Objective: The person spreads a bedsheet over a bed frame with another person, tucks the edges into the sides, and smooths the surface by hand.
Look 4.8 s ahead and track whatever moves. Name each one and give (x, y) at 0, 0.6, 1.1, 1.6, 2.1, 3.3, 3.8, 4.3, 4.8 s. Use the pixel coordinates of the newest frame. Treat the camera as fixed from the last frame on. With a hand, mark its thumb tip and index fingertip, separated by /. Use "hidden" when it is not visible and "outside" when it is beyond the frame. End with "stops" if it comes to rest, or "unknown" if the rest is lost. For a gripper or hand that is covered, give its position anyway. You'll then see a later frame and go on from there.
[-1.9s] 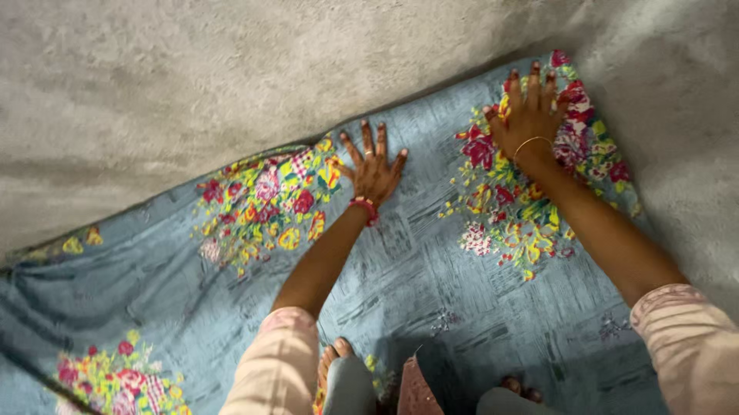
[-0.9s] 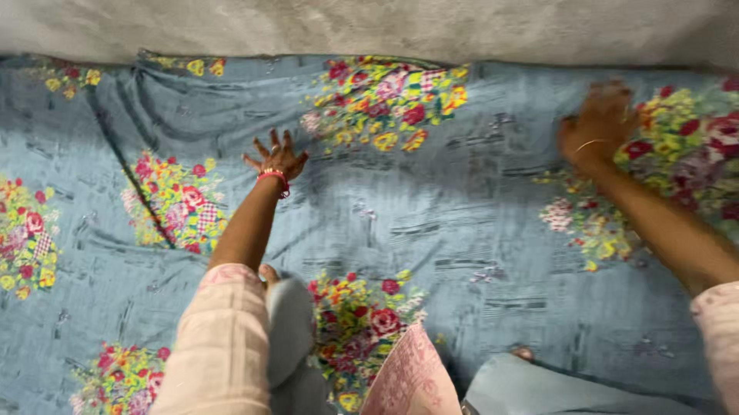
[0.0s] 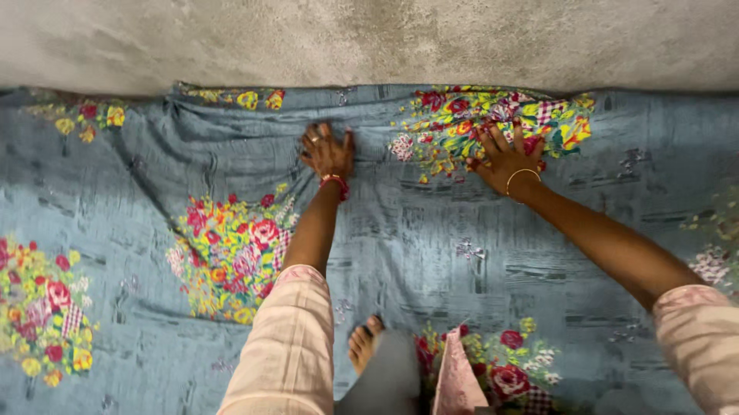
blue floral bedsheet: (381, 248) (344, 223) (370, 239) (432, 225) (355, 205) (350, 195) (349, 201) (345, 191) (351, 201)
left hand: (352, 131)/(326, 121) (304, 83)/(316, 90) (345, 119)/(320, 87) (354, 116)/(344, 73) (328, 106)/(326, 75) (295, 76)/(290, 67) (358, 127)/(369, 111) (356, 144)/(365, 133) (356, 141)/(363, 128)
right hand: (469, 163)/(482, 131) (447, 143)/(454, 108) (462, 119)/(458, 92) (488, 99)/(485, 82) (451, 99)/(454, 85) (438, 158)/(441, 137) (460, 109)/(456, 118) (443, 62)/(444, 27) (496, 142)/(491, 125)

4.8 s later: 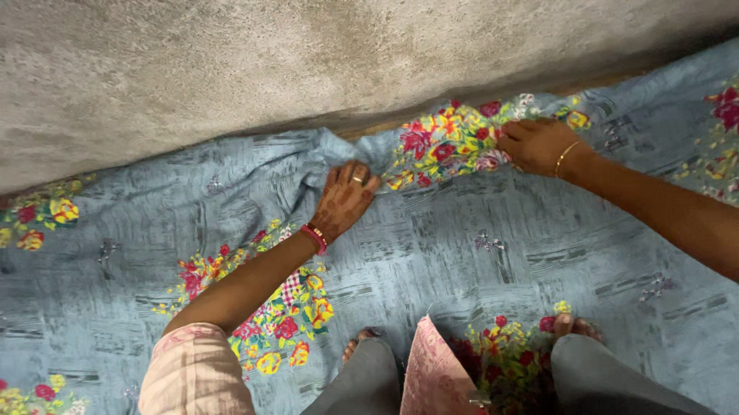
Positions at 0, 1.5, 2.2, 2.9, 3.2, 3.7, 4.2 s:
blue floral bedsheet: (381, 259) (444, 219) (551, 211) (518, 251) (455, 283) (312, 314) (184, 316)
left hand: (368, 194)/(372, 181) (362, 129)/(350, 108) (509, 126)/(515, 92) (444, 153)/(411, 130) (317, 198)/(272, 207) (199, 228)/(152, 240) (122, 219)/(77, 212)
right hand: (513, 160)/(504, 144) (613, 68)/(617, 54) outside outside (590, 156)/(576, 124) (510, 155)/(497, 119) (276, 261)/(253, 243)

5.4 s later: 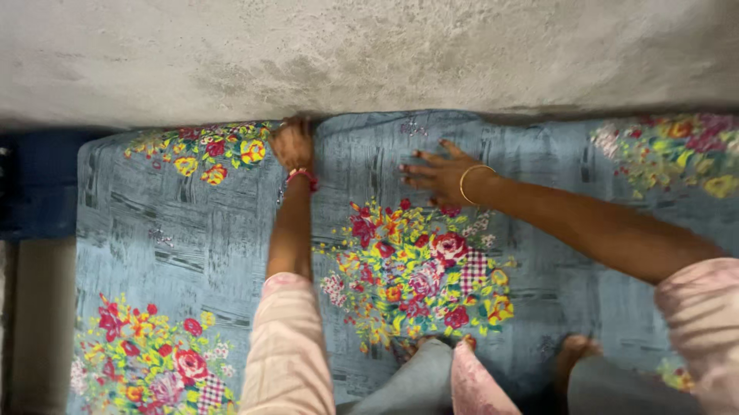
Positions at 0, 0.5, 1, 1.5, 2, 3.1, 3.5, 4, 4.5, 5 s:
blue floral bedsheet: (381, 259) (377, 299) (377, 339) (283, 319) (240, 258) (263, 236) (281, 234) (279, 240) (274, 260) (266, 263)
left hand: (306, 118)/(296, 115) (288, 198)/(254, 202) (274, 253)/(237, 243) (227, 230)/(193, 233) (144, 153)/(118, 148) (206, 148)/(205, 127) (214, 150)/(220, 127) (200, 152)/(202, 136) (178, 201)/(190, 182) (181, 242)/(184, 212)
right hand: (431, 205)/(404, 181) (449, 230)/(419, 215) (423, 253)/(388, 239) (329, 243)/(299, 221) (240, 167)/(246, 139) (310, 134)/(316, 125) (315, 134)/(319, 122) (317, 158)/(307, 148) (326, 227)/(315, 215) (345, 206)/(331, 185)

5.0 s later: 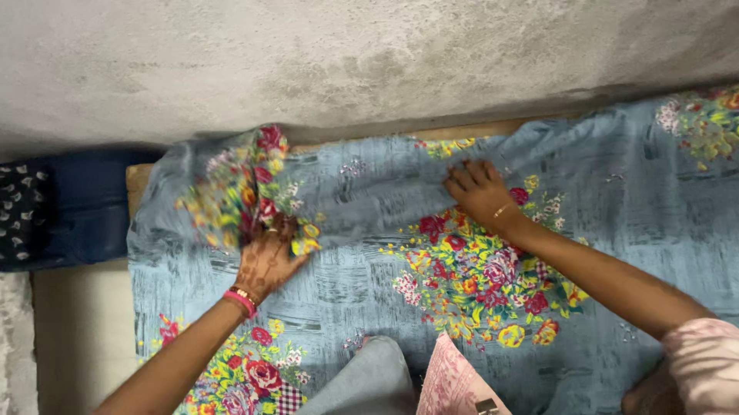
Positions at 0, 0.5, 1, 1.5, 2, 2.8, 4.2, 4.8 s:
blue floral bedsheet: (387, 265) (374, 280) (369, 278) (366, 281) (392, 275) (372, 234) (437, 227) (447, 209)
left hand: (294, 252)/(289, 220) (190, 184)/(191, 194) (126, 234)/(118, 237) (239, 263)/(222, 221) (225, 259)/(237, 232) (184, 168)/(180, 169) (271, 135)/(259, 126) (266, 130)/(225, 118)
right hand: (462, 200)/(449, 180) (452, 227)/(442, 198) (451, 222)/(439, 196) (451, 224)/(440, 198) (489, 200)/(470, 172) (471, 121)/(491, 114) (591, 99)/(601, 99) (556, 98)/(613, 95)

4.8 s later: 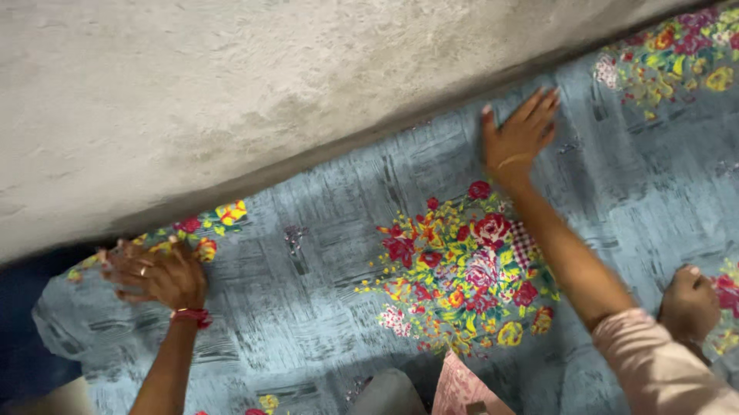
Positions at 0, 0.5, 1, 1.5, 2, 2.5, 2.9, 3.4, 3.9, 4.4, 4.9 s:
blue floral bedsheet: (404, 265) (324, 331) (258, 396) (236, 400) outside outside outside outside outside outside outside
left hand: (178, 235)/(126, 236) (123, 275)/(72, 293) (69, 320)/(37, 325) (30, 342)/(1, 340) (28, 381)/outside outside outside outside outside outside outside
right hand: (485, 110)/(542, 92) (420, 152)/(468, 128) (265, 284)/(276, 240) (263, 272)/(276, 229) (225, 282)/(229, 254) outside outside outside outside (65, 397)/(15, 412) outside

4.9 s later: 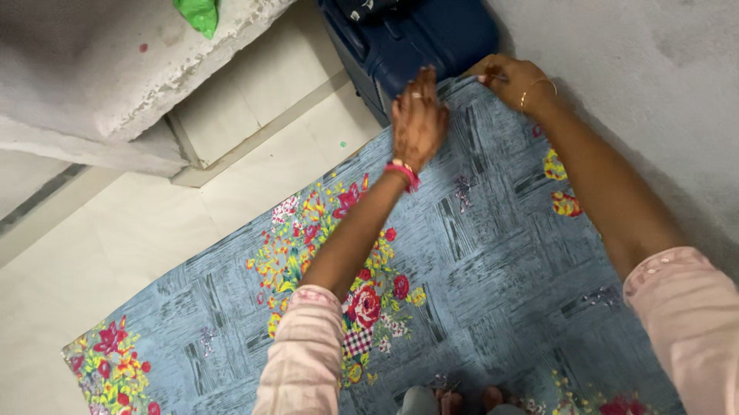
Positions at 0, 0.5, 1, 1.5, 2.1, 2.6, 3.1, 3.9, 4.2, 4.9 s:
blue floral bedsheet: (421, 282) (421, 281) (423, 283) (425, 288) (422, 278) (425, 278) (428, 297) (369, 365) (328, 378) outside
left hand: (444, 105)/(426, 64) (475, 148)/(467, 109) (444, 174)/(427, 137) (445, 177)/(429, 141) (445, 172)/(429, 136) (448, 174)/(433, 138) (445, 185)/(429, 149) (257, 320)/(235, 285) (189, 362)/(165, 335) (59, 386)/(43, 363)
right hand: (477, 80)/(484, 70) (495, 90)/(507, 77) (460, 128)/(471, 90) (496, 64)/(501, 65) (497, 54)/(500, 51) (477, 123)/(496, 84) (478, 121)/(502, 83) (407, 188)/(412, 148) (362, 206)/(359, 167) (167, 326)/(164, 288)

